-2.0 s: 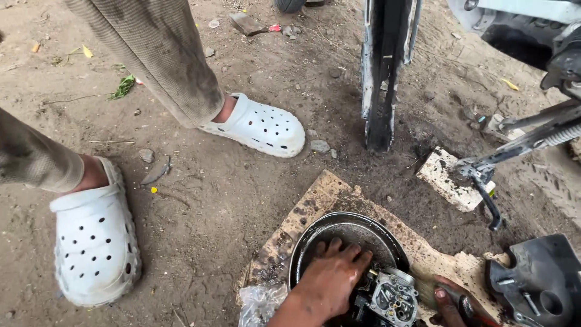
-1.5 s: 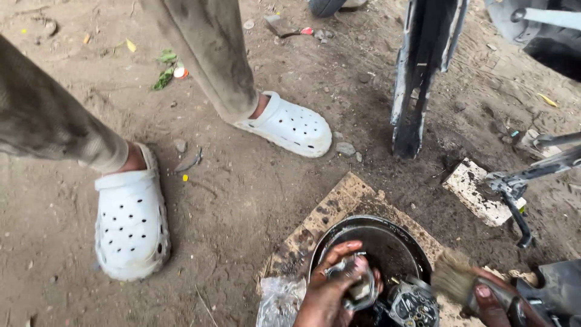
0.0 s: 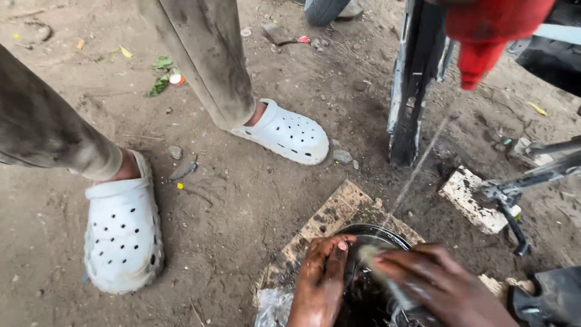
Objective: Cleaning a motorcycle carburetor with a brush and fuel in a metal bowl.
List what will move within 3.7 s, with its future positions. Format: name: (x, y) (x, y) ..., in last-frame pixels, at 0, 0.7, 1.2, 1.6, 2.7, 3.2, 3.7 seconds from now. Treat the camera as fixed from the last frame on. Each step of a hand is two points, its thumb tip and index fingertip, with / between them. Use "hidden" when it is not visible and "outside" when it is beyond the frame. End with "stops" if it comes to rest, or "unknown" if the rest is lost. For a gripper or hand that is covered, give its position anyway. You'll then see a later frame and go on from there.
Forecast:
red-handled paintbrush: (399, 291) (372, 309) (388, 307) (351, 304) (370, 301) (361, 307) (402, 305)
small metal carburetor float bowl: (352, 268) (348, 261) (359, 271) (353, 267) (336, 268) stops
left hand: (341, 246)/(352, 242) (356, 254)/(365, 244) (359, 249)/(368, 244) (355, 250)/(360, 244) (340, 251)/(343, 251) (342, 238)/(337, 266) (346, 239)/(346, 262)
right hand: (402, 298)/(388, 258) (371, 297)/(363, 288) (364, 297)/(361, 279) (353, 312)/(347, 286) (373, 318)/(355, 283) (361, 308)/(348, 285) (371, 303)/(364, 290)

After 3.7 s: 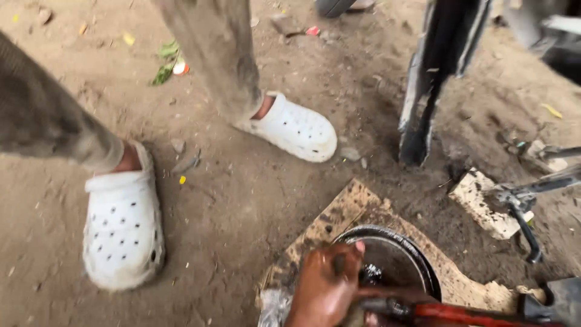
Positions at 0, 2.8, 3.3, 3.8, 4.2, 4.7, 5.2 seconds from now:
red-handled paintbrush: (413, 311) hidden (438, 288) (437, 282) (394, 292) (404, 296) (413, 299)
small metal carburetor float bowl: (345, 268) hidden hidden (351, 276) (353, 279) (355, 277) (358, 289)
left hand: (360, 242)/(359, 266) (345, 282)/(348, 273) (360, 268)/(372, 260) (341, 262)/(352, 253) (348, 268)/(359, 255) (337, 266)/(344, 260) (340, 273)/(352, 263)

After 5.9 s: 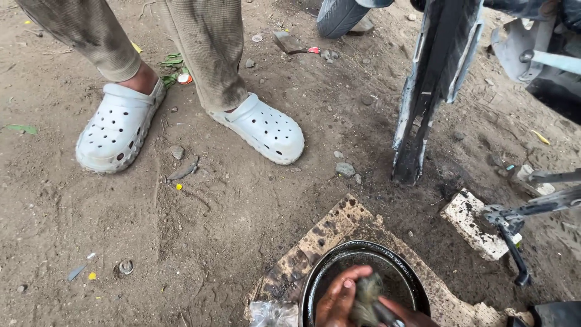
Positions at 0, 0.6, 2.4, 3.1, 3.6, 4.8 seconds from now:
red-handled paintbrush: (386, 313) (388, 307) (443, 315) (455, 304) (461, 290) (471, 289)
small metal carburetor float bowl: (359, 298) (365, 300) (345, 291) (362, 284) (362, 279) (341, 291)
left hand: (343, 281)/(357, 271) (352, 286)/(363, 275) (327, 268)/(341, 269) (345, 250)/(346, 246) (349, 245)/(341, 245) (327, 258)/(366, 253)
right hand: (393, 323)/(388, 296) (377, 312)/(372, 289) (403, 306)/(400, 289) (409, 276)/(412, 259) (396, 273)/(398, 249) (417, 296)/(419, 272)

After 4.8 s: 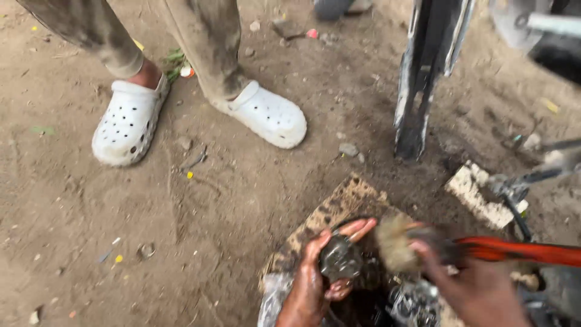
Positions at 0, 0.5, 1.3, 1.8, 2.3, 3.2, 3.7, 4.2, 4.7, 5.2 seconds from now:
red-handled paintbrush: (463, 250) (445, 278) (435, 275) (427, 289) (471, 263) (415, 275) (437, 270) (406, 289) (426, 298) (406, 298)
small metal carburetor float bowl: (340, 259) (346, 277) (348, 288) (352, 288) (357, 287) (334, 297) (349, 286) (338, 274) (340, 265) (340, 266)
left hand: (325, 228)/(363, 224) (331, 252)/(363, 236) (334, 253)/(370, 263) (338, 254)/(376, 255) (338, 255)/(373, 259) (333, 244)/(362, 251) (331, 250)/(363, 258) (316, 246)/(346, 248) (319, 247)/(332, 249) (322, 248)/(347, 254)
right hand: (412, 260)/(415, 239) (400, 269)/(397, 250) (393, 277)/(396, 258) (395, 276)/(399, 261) (412, 277)/(420, 270) (393, 276)/(399, 265) (401, 270)/(404, 259) (392, 280)/(396, 268) (405, 281)/(411, 261) (391, 288)/(389, 267)

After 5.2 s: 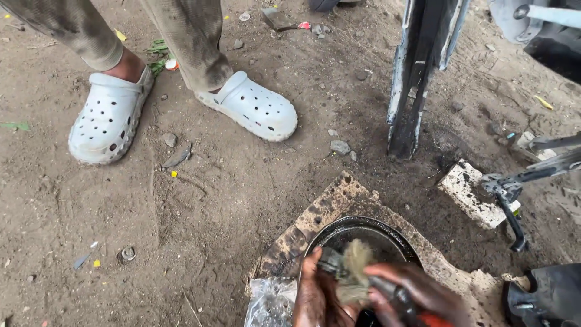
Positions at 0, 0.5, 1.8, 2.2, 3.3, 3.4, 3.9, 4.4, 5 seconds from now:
red-handled paintbrush: (399, 298) (393, 298) (440, 290) (428, 295) (407, 285) (448, 285) (377, 281) (386, 288) (468, 273)
small metal carburetor float bowl: (332, 264) (325, 262) (337, 258) (339, 258) (347, 257) (346, 257) (334, 271) (332, 274) (352, 274)
left hand: (314, 246)/(340, 251) (313, 249)/(349, 255) (315, 239)/(329, 241) (320, 240)/(318, 233) (362, 262)/(332, 219) (369, 269)/(339, 226) (349, 280)/(337, 236) (340, 279)/(334, 232) (361, 292)/(327, 249)
right hand: (385, 288)/(382, 265) (375, 292)/(371, 269) (406, 277)/(409, 264) (402, 289)/(403, 264) (406, 282)/(398, 261) (443, 298)/(430, 265) (388, 273)/(375, 256) (379, 289)/(371, 259) (408, 271)/(415, 256)

